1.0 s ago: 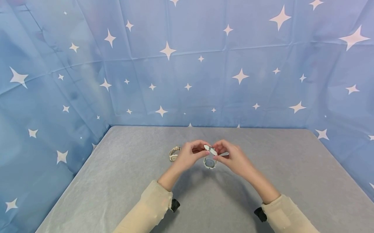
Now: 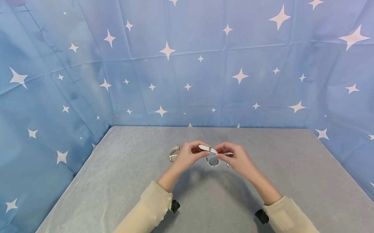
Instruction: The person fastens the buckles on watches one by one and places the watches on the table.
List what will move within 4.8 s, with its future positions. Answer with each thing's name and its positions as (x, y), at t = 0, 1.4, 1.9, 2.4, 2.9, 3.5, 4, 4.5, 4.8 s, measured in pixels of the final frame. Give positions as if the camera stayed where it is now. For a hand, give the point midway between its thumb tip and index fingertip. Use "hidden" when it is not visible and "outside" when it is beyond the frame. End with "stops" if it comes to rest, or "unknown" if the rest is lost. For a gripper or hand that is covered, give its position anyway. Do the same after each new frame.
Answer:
right hand: (219, 154) (220, 154) (220, 152) (219, 153) (217, 151) (218, 151) (223, 148) stops

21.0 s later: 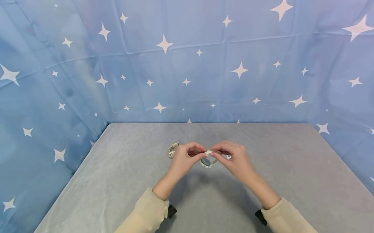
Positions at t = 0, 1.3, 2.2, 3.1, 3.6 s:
white-strapped wristwatch: (208, 159) (206, 148) (210, 146) (206, 142) (205, 145)
left hand: (212, 154) (206, 144) (208, 146) (206, 142) (206, 146)
right hand: (215, 154) (215, 149) (220, 145) (216, 140) (213, 142)

